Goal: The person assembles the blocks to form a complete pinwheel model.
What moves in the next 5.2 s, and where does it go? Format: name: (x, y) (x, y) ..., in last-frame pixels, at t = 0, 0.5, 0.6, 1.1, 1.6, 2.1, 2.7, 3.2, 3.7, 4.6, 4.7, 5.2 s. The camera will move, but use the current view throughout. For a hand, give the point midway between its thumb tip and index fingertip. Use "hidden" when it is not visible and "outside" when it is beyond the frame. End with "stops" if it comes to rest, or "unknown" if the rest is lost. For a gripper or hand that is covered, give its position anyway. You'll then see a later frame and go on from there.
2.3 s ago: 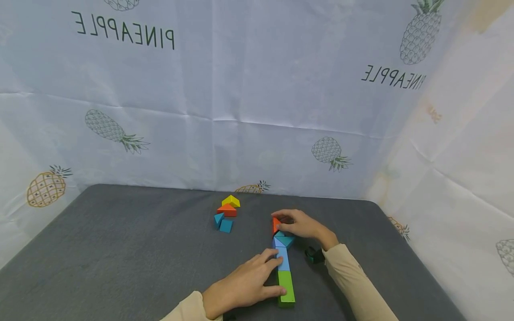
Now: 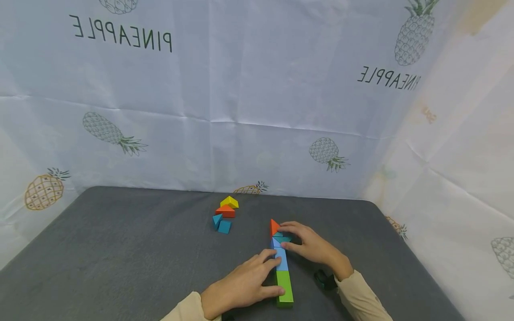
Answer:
teal triangular block: (224, 227) (224, 227) (224, 227) (224, 227) (224, 227) (224, 227) (224, 227) (225, 229) (226, 231) (234, 231) stops
left hand: (286, 280) (280, 264) (276, 261) (265, 250) (256, 241) (245, 235) (234, 230) (229, 233) (229, 237) (232, 230) stops

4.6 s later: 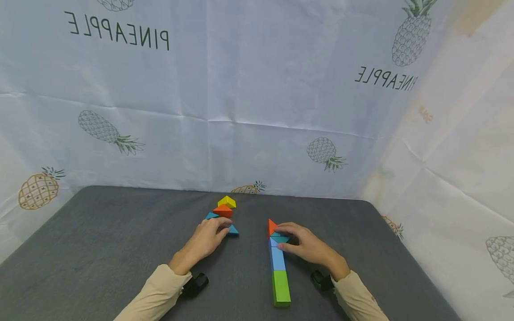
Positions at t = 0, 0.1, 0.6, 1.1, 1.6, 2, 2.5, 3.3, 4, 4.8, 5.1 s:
teal triangular block: (231, 231) (231, 231) (234, 232) (242, 238) (246, 238) (251, 237) (257, 235) (262, 232) stops
left hand: (229, 230) (230, 230) (233, 231) (239, 239) (246, 238) (252, 238) (255, 237) (261, 233) (264, 232) stops

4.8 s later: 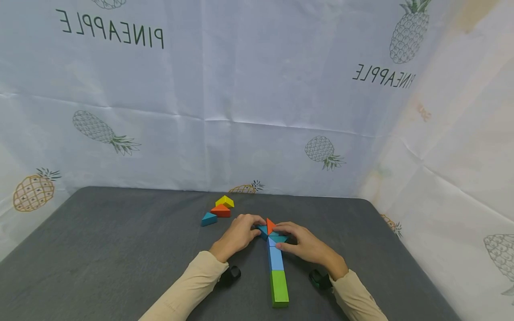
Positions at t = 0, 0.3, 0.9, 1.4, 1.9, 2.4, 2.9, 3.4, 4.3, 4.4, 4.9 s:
yellow triangular block: (224, 202) (224, 202) (224, 202) (224, 202) (224, 202) (224, 202) (226, 202) (227, 203) (230, 208) (230, 208) (235, 203)
left hand: (263, 231) (264, 231) (257, 224) (247, 216) (240, 209) (232, 205) (228, 202) (228, 204) (229, 209) (229, 207) (233, 203)

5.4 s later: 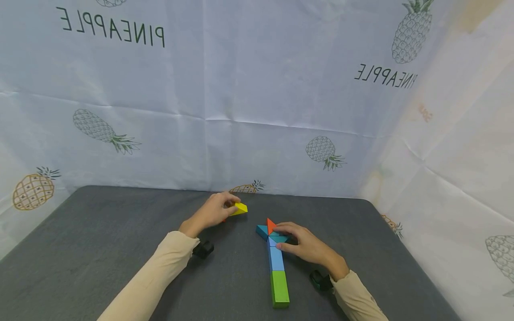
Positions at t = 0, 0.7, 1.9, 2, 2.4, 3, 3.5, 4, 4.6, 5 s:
yellow triangular block: (239, 209) (244, 219) (243, 228) (243, 228) (245, 231) (250, 234) (255, 234) stops
left hand: (237, 207) (243, 217) (243, 225) (242, 225) (244, 232) (250, 233) (255, 234) stops

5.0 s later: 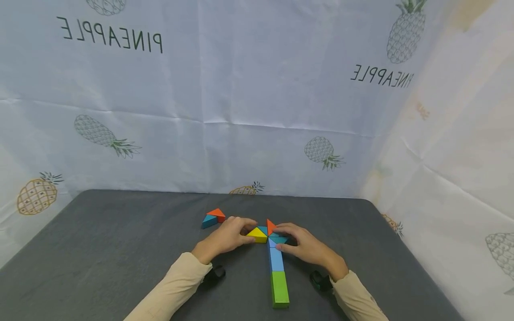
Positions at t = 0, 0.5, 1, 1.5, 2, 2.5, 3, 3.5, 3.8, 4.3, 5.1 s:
teal triangular block: (210, 221) (210, 221) (210, 221) (210, 221) (208, 220) (210, 222) (214, 224) (219, 227) (222, 230) (227, 234) (235, 243)
left hand: (256, 234) (242, 227) (232, 224) (217, 219) (212, 221) (210, 224) (213, 228) (218, 231) (221, 233) (224, 239) (231, 248)

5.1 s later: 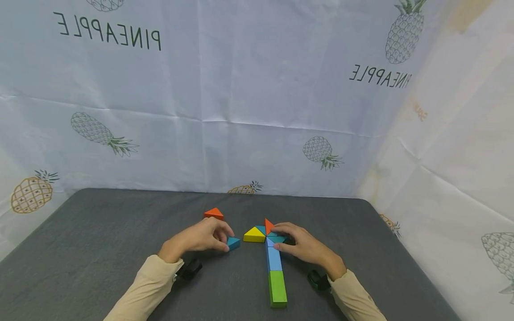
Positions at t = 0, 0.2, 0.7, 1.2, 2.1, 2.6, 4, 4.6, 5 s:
teal triangular block: (233, 243) (235, 243) (238, 244) (242, 244) (250, 243) (254, 242) (259, 242) stops
left hand: (229, 247) (230, 248) (234, 249) (239, 249) (248, 248) (252, 247) (250, 239) (236, 224) (226, 215)

